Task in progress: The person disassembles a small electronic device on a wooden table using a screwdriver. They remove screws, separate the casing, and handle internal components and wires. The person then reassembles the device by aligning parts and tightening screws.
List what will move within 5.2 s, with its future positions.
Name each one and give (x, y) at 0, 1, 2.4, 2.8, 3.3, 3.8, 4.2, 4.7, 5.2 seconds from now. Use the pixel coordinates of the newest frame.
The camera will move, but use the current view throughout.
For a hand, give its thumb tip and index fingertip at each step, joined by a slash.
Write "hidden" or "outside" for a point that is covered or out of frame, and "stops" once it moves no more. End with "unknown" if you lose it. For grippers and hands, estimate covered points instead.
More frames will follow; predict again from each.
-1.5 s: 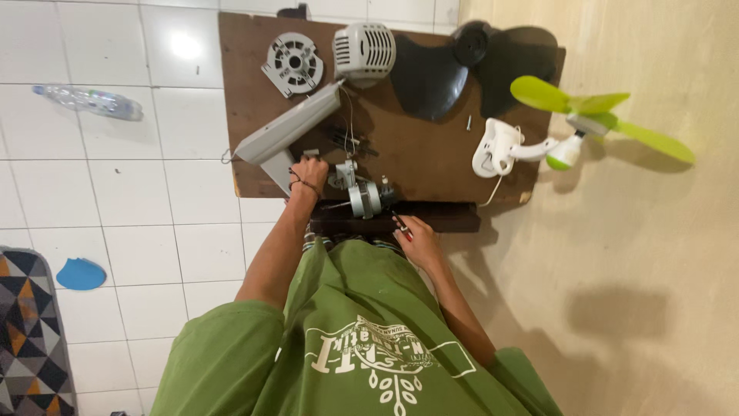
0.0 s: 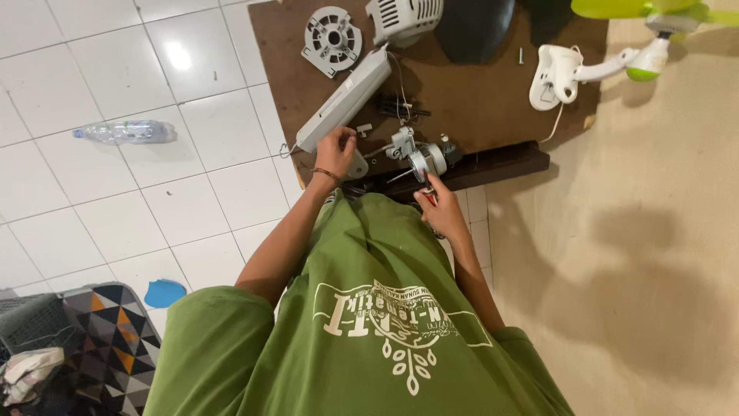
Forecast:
red-handled screwdriver: (431, 198) (492, 196) (517, 117) (469, 125) hidden hidden hidden hidden (364, 19)
left hand: (352, 136)/(353, 133) (418, 135)/(417, 121) (434, 80)/(430, 77) (439, 112)/(438, 110) (412, 136)/(413, 135) (411, 147)/(410, 143) (413, 145)/(413, 141) (415, 152)/(412, 140) (412, 151)/(406, 139)
right hand: (417, 194)/(422, 173) (481, 197)/(485, 179) (507, 111)/(514, 85) (456, 129)/(451, 96) (432, 151)/(418, 129) (425, 152)/(418, 140) (427, 151)/(420, 140) (426, 155)/(418, 141) (421, 156)/(411, 143)

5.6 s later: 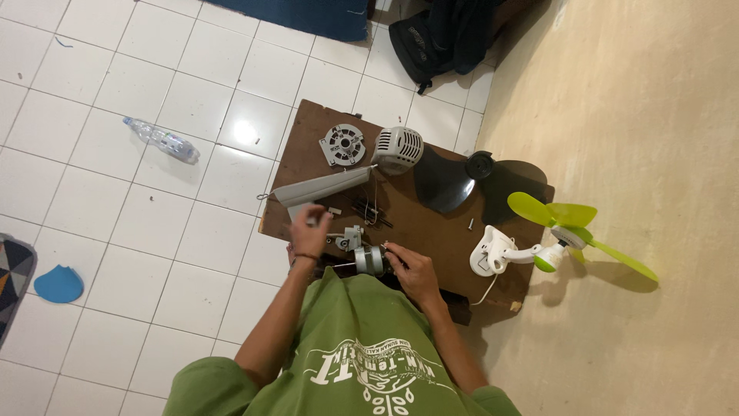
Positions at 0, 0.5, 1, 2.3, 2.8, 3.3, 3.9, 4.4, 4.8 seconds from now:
red-handled screwdriver: (390, 261) hidden hidden (357, 245) (345, 236) hidden hidden hidden hidden
grey plastic fan base housing: (319, 190) (326, 191) (329, 196) (365, 234) (366, 236) (371, 236) (373, 239) (371, 245) (369, 243)
left hand: (330, 216)/(322, 211) (286, 175)/(282, 190) (296, 195)/(298, 202) (353, 262)/(325, 227) (355, 265)/(330, 228) (357, 266)/(330, 229) (342, 251)/(334, 235) (339, 254)/(328, 235) (346, 255)/(345, 246)
right hand: (388, 255)/(387, 243) (393, 258)/(391, 244) (396, 257)/(395, 245) (354, 249)/(352, 240) (346, 240)/(346, 234) (349, 241)/(351, 240) (348, 248)/(353, 244) stops

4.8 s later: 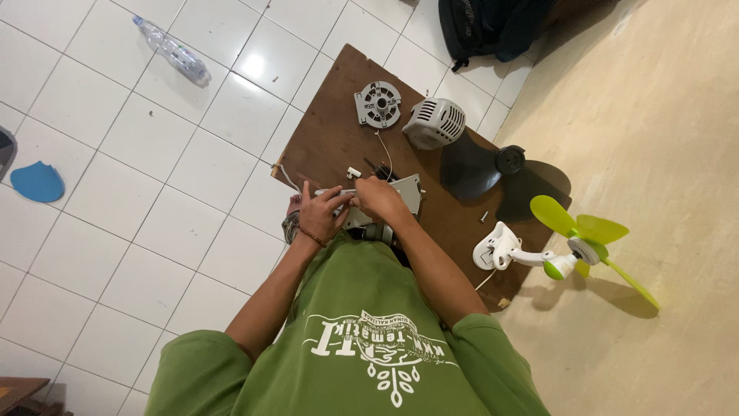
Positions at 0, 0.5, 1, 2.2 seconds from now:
right hand: (352, 203)/(364, 198) (373, 216)/(347, 178) (380, 219)/(364, 168) (377, 199)/(382, 180)

